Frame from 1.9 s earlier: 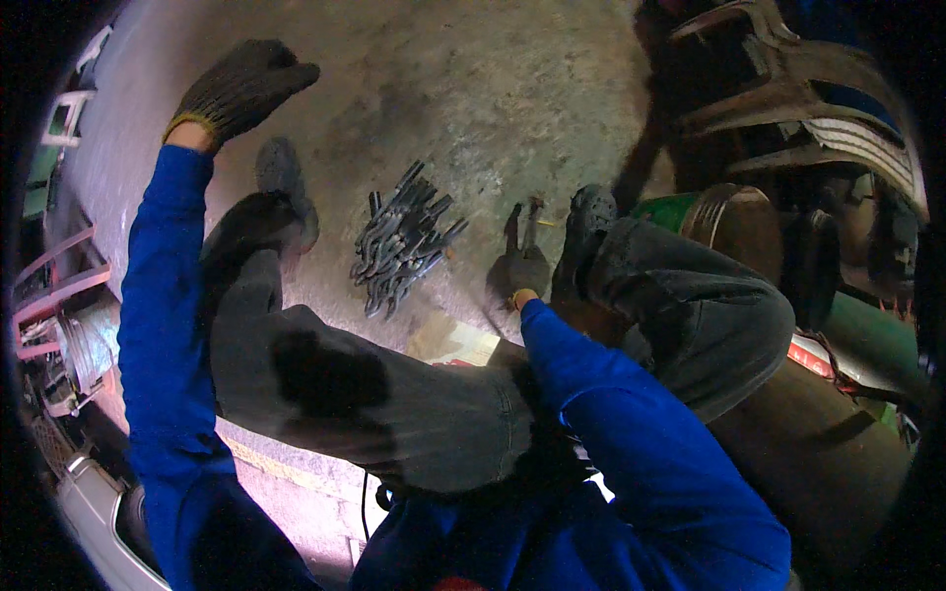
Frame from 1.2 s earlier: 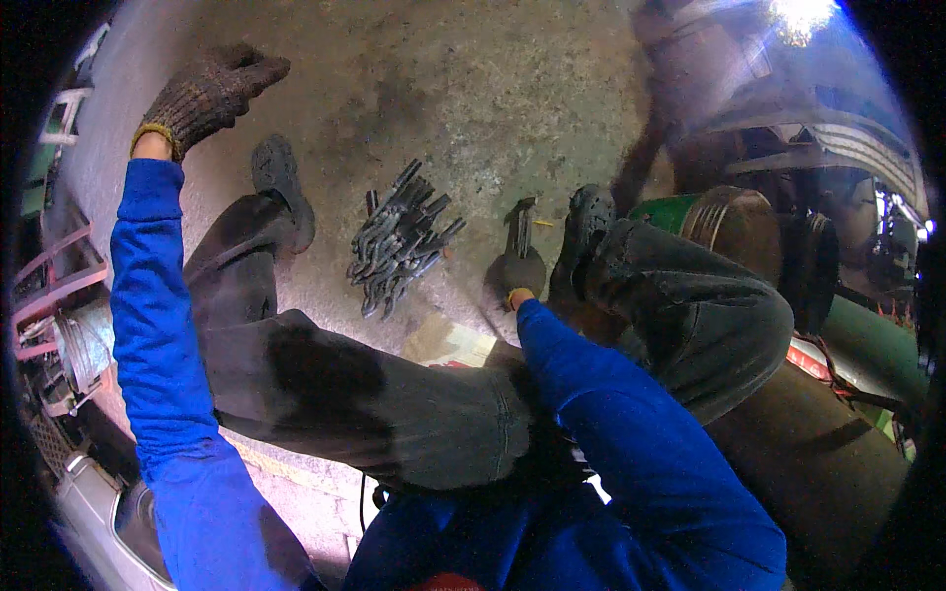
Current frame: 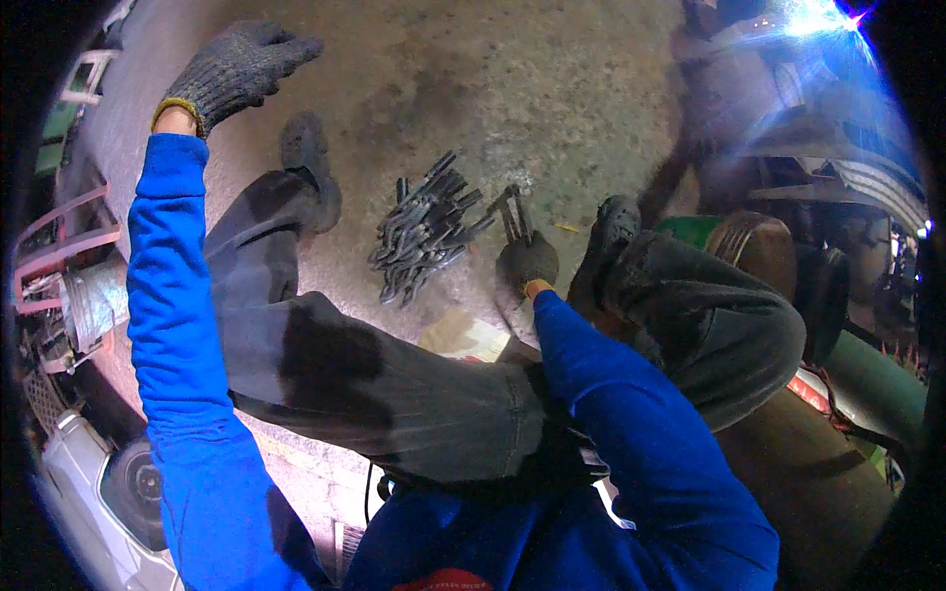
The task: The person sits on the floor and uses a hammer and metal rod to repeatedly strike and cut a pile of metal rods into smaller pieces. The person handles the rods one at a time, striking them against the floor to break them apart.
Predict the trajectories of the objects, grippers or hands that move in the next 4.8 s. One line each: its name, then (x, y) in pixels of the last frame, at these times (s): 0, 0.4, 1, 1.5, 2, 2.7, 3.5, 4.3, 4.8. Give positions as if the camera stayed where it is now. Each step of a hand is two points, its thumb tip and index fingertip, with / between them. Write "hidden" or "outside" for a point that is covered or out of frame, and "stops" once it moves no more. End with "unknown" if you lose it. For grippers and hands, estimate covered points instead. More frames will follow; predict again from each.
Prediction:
small metal chipping hammer: (519, 211) (521, 210) (514, 214) (514, 200) (513, 200) (511, 187) (522, 173) (564, 209) (553, 213)
left hand: (307, 58)/(294, 52) (317, 46)/(302, 54) (314, 64)/(301, 52) (309, 46)/(290, 55) (320, 42)/(300, 53) (317, 44)/(299, 49) (318, 43)/(302, 53) (337, 44)/(322, 42) (337, 31)/(316, 42)
right hand: (516, 243)/(526, 244) (512, 243)/(519, 240) (511, 247)/(522, 245) (510, 232)/(523, 232) (512, 229)/(522, 231) (506, 218)/(516, 216) (513, 204)/(527, 201) (543, 226)/(550, 233) (535, 240)/(540, 247)

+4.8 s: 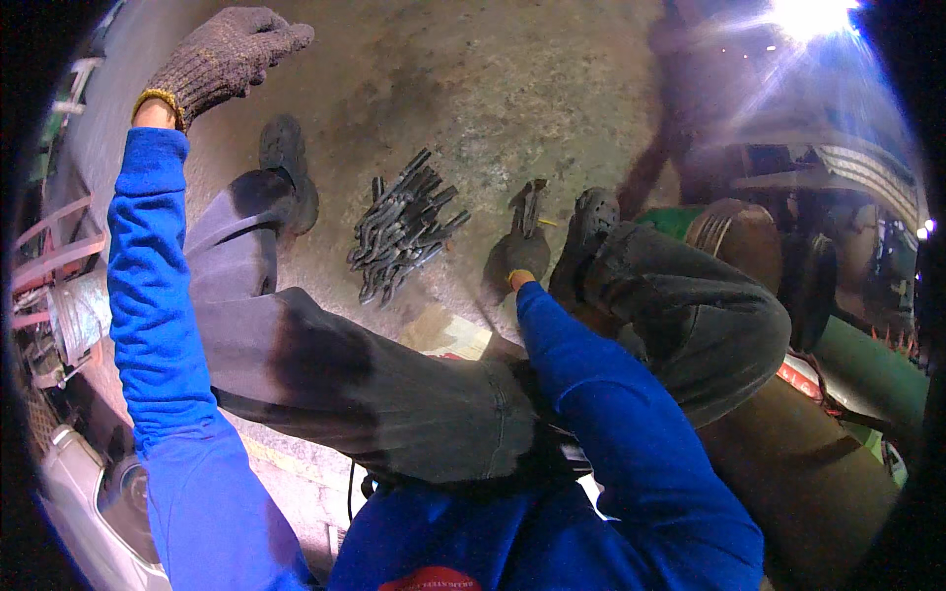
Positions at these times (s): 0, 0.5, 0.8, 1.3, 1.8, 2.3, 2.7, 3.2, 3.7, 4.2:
small metal chipping hammer: (532, 207) (579, 207) (572, 221) (569, 209) (567, 198) (549, 199) (557, 195) (557, 194) (542, 190) (535, 164)
left hand: (306, 31)/(287, 44) (349, 5)/(324, 12) (354, 7)/(325, 15) (344, 7)/(318, 16) (340, 10)/(321, 15) (344, 10)/(321, 17) (343, 11)/(316, 17) (348, 6)/(317, 16) (338, 9)/(310, 21) (334, 14)/(313, 25)
right hand: (514, 234)/(520, 241) (545, 224)/(553, 230) (543, 233)/(548, 241) (543, 223)/(549, 231) (549, 213)/(557, 219) (536, 220)/(546, 227) (537, 214)/(546, 219) (537, 217)/(546, 220) (528, 212)/(536, 212) (522, 186)/(533, 191)

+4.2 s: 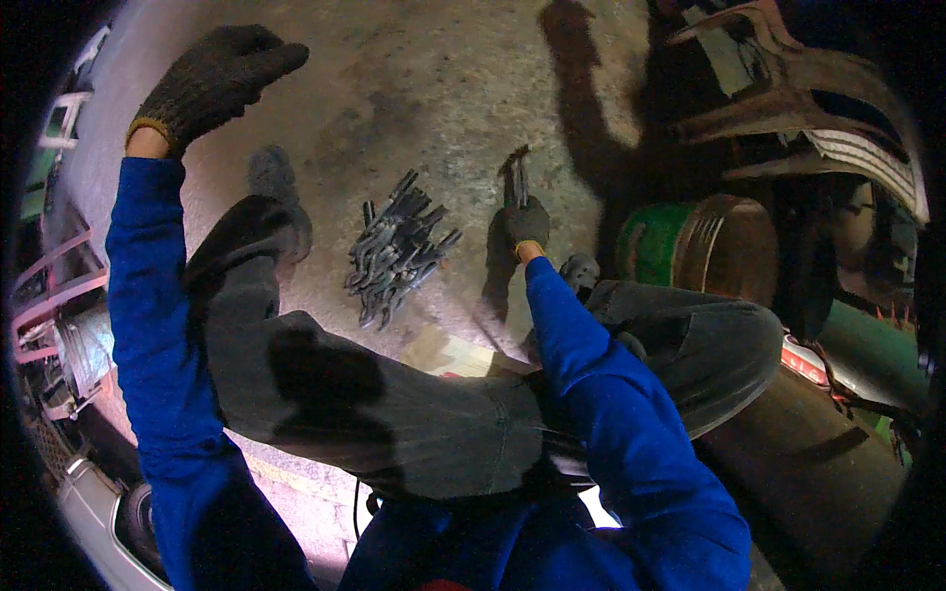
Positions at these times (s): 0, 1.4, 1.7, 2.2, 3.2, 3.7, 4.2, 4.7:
small metal chipping hammer: (520, 176) (521, 191) (531, 201) (531, 201) (537, 178) (497, 160) (521, 133) (522, 130)
bent metal rod with thick end: hidden (519, 53) (535, 54) (511, 67) (483, 129) (479, 130) (486, 127) (485, 125)
left hand: (298, 56)/(281, 65) (450, 102)/(441, 97) (482, 82)/(472, 73) (471, 92)/(458, 92) (456, 124)/(452, 118) stops
right hand: (510, 200)/(521, 204) (508, 209)/(497, 210) (505, 212)/(497, 210) (522, 210)/(505, 210) (520, 194)/(528, 205) (488, 179)/(498, 185) (493, 156)/(498, 164) (498, 149)/(499, 162)

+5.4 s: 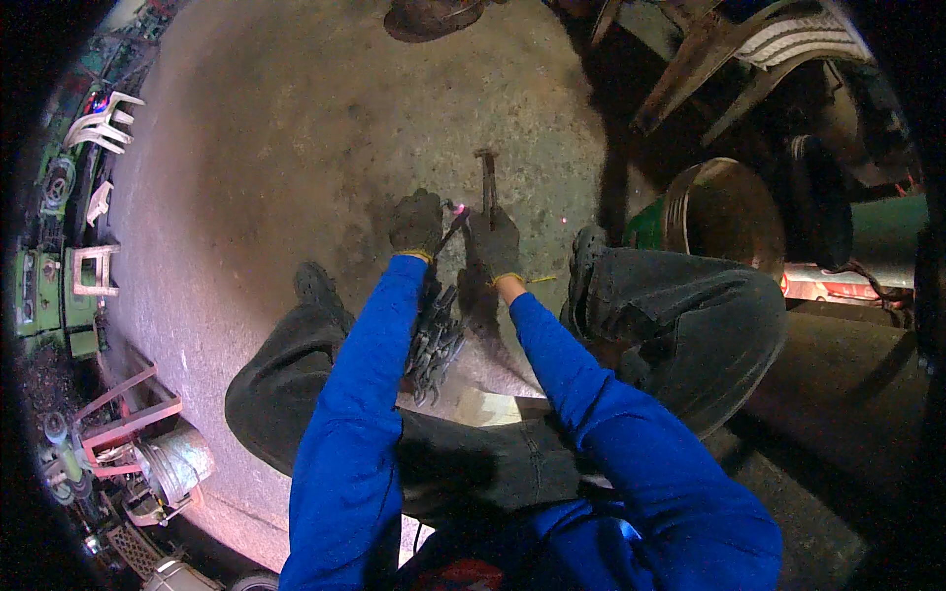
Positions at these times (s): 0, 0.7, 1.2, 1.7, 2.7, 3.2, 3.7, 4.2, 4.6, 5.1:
small metal chipping hammer: (488, 183) (482, 206) (486, 197) (485, 197) (496, 203) (490, 217) (487, 213) (472, 220) (481, 212) (486, 211)
left hand: (434, 209)/(431, 208) (436, 210)/(429, 208) (437, 209)/(432, 204) (434, 209)/(428, 204) (444, 208)/(437, 204) (446, 210)/(436, 209) (458, 209)/(440, 209) (440, 204)/(431, 209) (432, 207)/(419, 209) (429, 213)/(421, 208)
right hand: (473, 214)/(481, 220) (470, 234)/(480, 240) (475, 226)/(484, 228) (475, 223)/(485, 227) (470, 234)/(482, 230) (475, 241)/(483, 245) stops

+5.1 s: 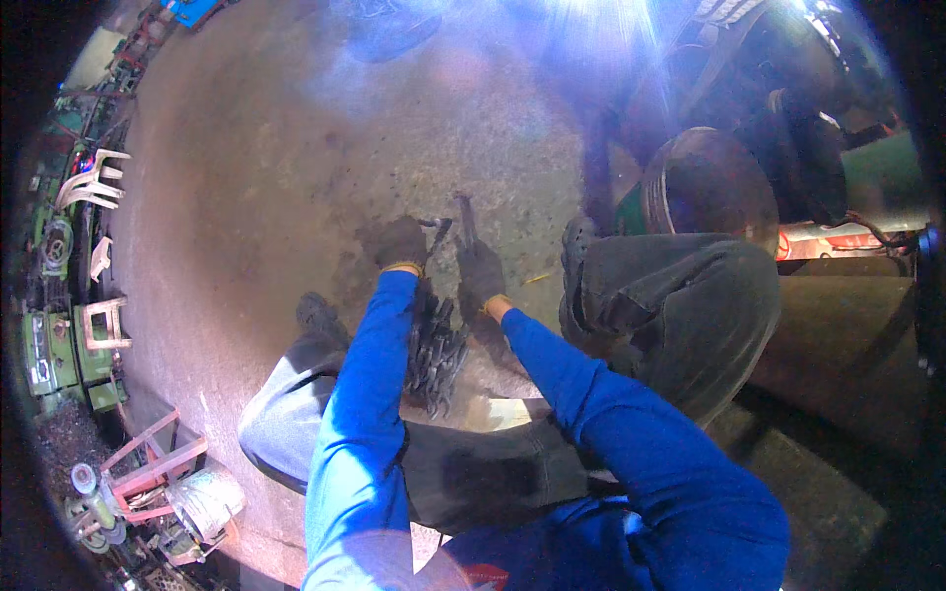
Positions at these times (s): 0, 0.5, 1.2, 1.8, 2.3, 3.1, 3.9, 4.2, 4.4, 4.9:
small metal chipping hammer: (467, 222) (461, 223) (458, 225) (458, 225) (453, 225) (448, 231) (475, 226) (479, 221) (471, 223) (457, 223)
left hand: (413, 232)/(405, 229) (413, 232)/(407, 226) (415, 229)/(403, 230) (418, 226)/(403, 233) (424, 223)/(409, 231) (406, 226)/(394, 228) (405, 232)/(393, 224) (402, 232)/(390, 225) (399, 229)/(384, 224) (394, 248)/(380, 233)

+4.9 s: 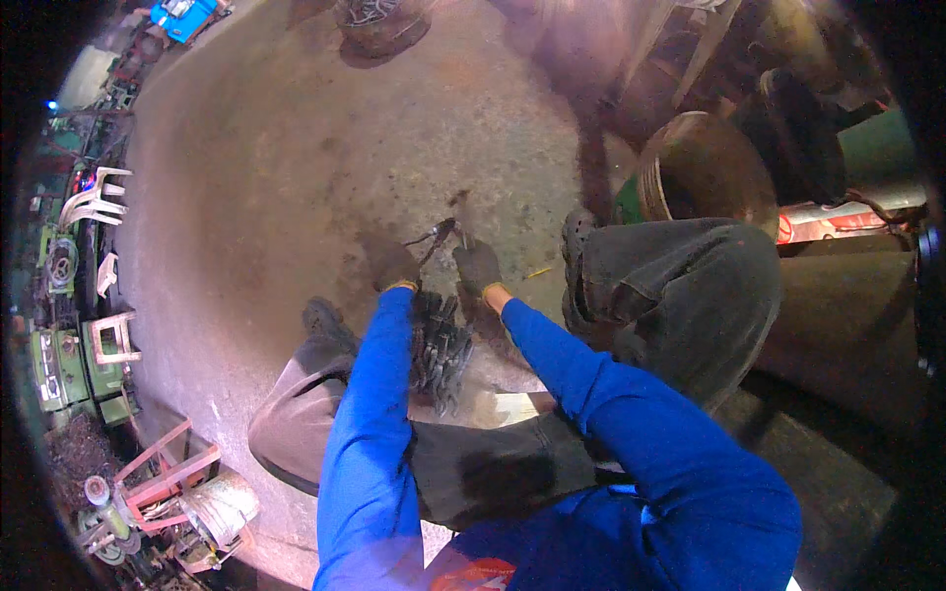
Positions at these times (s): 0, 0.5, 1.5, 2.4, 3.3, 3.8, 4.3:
small metal chipping hammer: (463, 220) (455, 228) (471, 236) (478, 218) stops
bent metal rod with thick end: (430, 235) (430, 237) (437, 238) (445, 231) stops
left hand: (401, 247)/(387, 233) (400, 248)/(393, 236) (411, 246)/(405, 233) (425, 240)/(420, 234) (431, 235)/(429, 232) stops
right hand: (454, 256)/(464, 258) (450, 255)/(461, 256) (468, 257)/(483, 258) stops

